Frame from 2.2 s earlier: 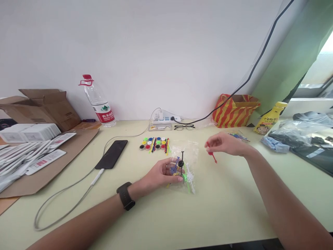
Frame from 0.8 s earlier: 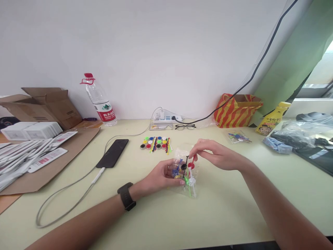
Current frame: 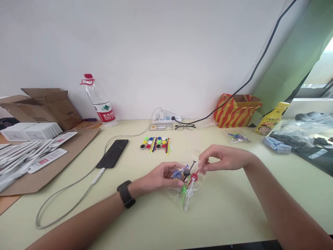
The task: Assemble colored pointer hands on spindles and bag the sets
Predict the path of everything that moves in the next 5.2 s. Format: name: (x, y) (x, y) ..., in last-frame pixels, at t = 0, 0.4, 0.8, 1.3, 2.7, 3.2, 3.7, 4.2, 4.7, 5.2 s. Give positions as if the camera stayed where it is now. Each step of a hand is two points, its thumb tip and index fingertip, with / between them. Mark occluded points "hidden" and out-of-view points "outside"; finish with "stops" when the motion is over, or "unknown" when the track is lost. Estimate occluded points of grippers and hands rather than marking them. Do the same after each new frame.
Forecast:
clear plastic bag of pointer sets: (186, 183) (186, 181) (186, 179) (185, 178) (185, 181) (184, 182) (184, 182) (183, 180) (185, 177) (181, 164)
assembled red pointer set: (195, 177) (195, 167) (195, 163) (195, 164) (194, 172) (193, 173) (194, 173) (193, 170) (193, 169) (186, 157)
left hand: (186, 186)/(191, 174) (185, 183)/(189, 172) (185, 181)/(189, 172) (184, 180)/(187, 171) (185, 173)/(190, 171) (184, 176)/(190, 172) (184, 174)/(189, 174) (185, 174)/(191, 170) (186, 180)/(193, 167) (181, 172)/(183, 154)
right hand: (206, 172)/(201, 177) (200, 158)/(195, 161) (200, 153)/(195, 153) (207, 158)/(204, 161) (196, 162)/(197, 161) (195, 167)/(193, 166) (195, 162)/(195, 163) (192, 160)/(191, 163) (189, 157)/(187, 159) (190, 152)/(187, 128)

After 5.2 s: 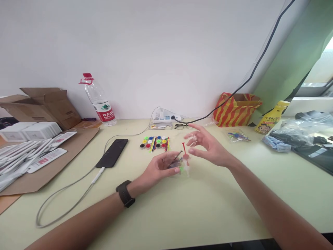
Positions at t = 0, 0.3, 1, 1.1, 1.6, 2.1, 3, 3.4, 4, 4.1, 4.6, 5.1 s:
clear plastic bag of pointer sets: (180, 163) (178, 162) (177, 166) (176, 170) (174, 179) (174, 175) (173, 177) (175, 183) (176, 177) (176, 176) (173, 171) (173, 173)
assembled red pointer set: (186, 156) (184, 159) (178, 165) (177, 168) (175, 175) (175, 170) (174, 171) (177, 177) (176, 171) (175, 171) (174, 166) (174, 167)
left hand: (180, 171)/(182, 154) (181, 171)/(184, 161) (173, 160)/(172, 163) (174, 160)/(172, 163) (171, 157)/(171, 157) (165, 153)/(168, 153) (169, 155)/(170, 151) (172, 160)/(172, 157) (170, 157)/(169, 156) (169, 156)/(168, 155) (165, 153)/(167, 153) (168, 155)/(167, 154)
right hand: (189, 152)/(187, 127) (185, 150)/(179, 152) (186, 151)/(183, 148) (185, 152)/(182, 151) (181, 157)/(179, 155) (187, 153)/(181, 154) (182, 156)/(180, 152) (178, 157)/(178, 162) (181, 154)/(180, 156) (181, 153)/(178, 154) (183, 152)/(179, 152) (179, 153)/(179, 154)

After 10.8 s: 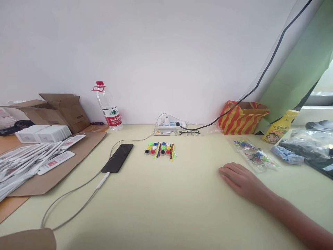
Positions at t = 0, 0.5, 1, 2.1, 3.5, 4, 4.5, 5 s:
red pointer hand: (172, 151) (172, 151) (172, 151) (173, 148) (186, 159) (184, 167) (186, 169) (185, 170)
red round spindle base: (168, 152) (168, 152) (168, 152) (168, 152) (168, 152) (168, 152) (184, 172) (183, 172)
right hand: (225, 178)/(220, 175) (177, 175)/(172, 164) (171, 174)/(168, 161) (172, 172)/(172, 160) (194, 160)/(194, 161) (190, 168)/(190, 168) (189, 170)/(190, 169) (193, 161)/(192, 154)

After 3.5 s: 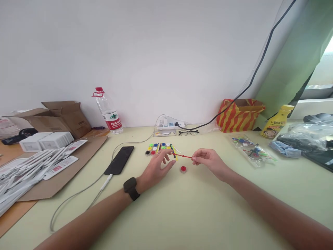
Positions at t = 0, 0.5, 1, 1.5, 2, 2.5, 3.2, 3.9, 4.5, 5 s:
red pointer hand: (185, 157) (183, 165) (186, 167) (183, 168) (179, 178) (170, 190) (180, 167) (183, 168) stops
red round spindle base: (183, 169) (183, 169) (184, 170) (182, 170) (180, 178) (173, 190) (182, 168) stops
left hand: (174, 162)/(174, 152) (176, 168)/(182, 167) (179, 176)/(187, 173) (179, 174)/(184, 161) (173, 162)/(178, 157) (172, 161)/(178, 159) (180, 172)/(183, 167) (182, 171)/(181, 171) (174, 158)/(175, 155) (165, 155)/(168, 152)
right hand: (192, 158)/(193, 159) (189, 166)/(189, 166) (188, 168)/(190, 167) (191, 159)/(191, 153) (195, 151)/(198, 160) (179, 200)/(168, 190) (185, 173)/(182, 174) (182, 172)/(183, 164) (195, 150)/(189, 156) (197, 150)/(197, 155)

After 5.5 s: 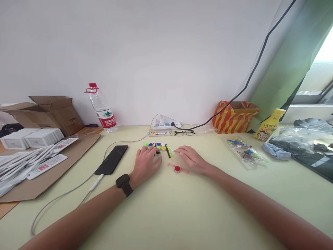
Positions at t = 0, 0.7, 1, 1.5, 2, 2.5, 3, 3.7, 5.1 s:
red pointer hand: (177, 168) (177, 168) (177, 168) (177, 168) (177, 168) (177, 168) (174, 165) (213, 158) (213, 158)
black round spindle base: (158, 151) (171, 153) stops
yellow round spindle base: (157, 148) (157, 148) (160, 152) (164, 158) (163, 161) (163, 161) (162, 159) (177, 168) (177, 168)
yellow pointer hand: (171, 153) (178, 146) (180, 146) (181, 146) (181, 146) (179, 153) (176, 163) (180, 160) (177, 166)
bunch of black, green and blue pointer hands: (168, 151) (176, 146) (178, 145) stops
left hand: (160, 157)/(160, 155) (166, 165)/(173, 156) (164, 160)/(168, 148) (163, 161)/(169, 155) (165, 164)/(170, 161) (165, 163)/(170, 163) (164, 162)/(166, 154) (173, 169)/(175, 156) (170, 168)/(174, 169)
right hand: (181, 154)/(174, 154) (184, 142)/(182, 150) (186, 147)/(184, 146) (187, 147)/(186, 148) (187, 148)/(185, 148) (187, 145)/(183, 147) (174, 169)/(177, 166) (185, 165)/(178, 162) (185, 167)/(183, 171)

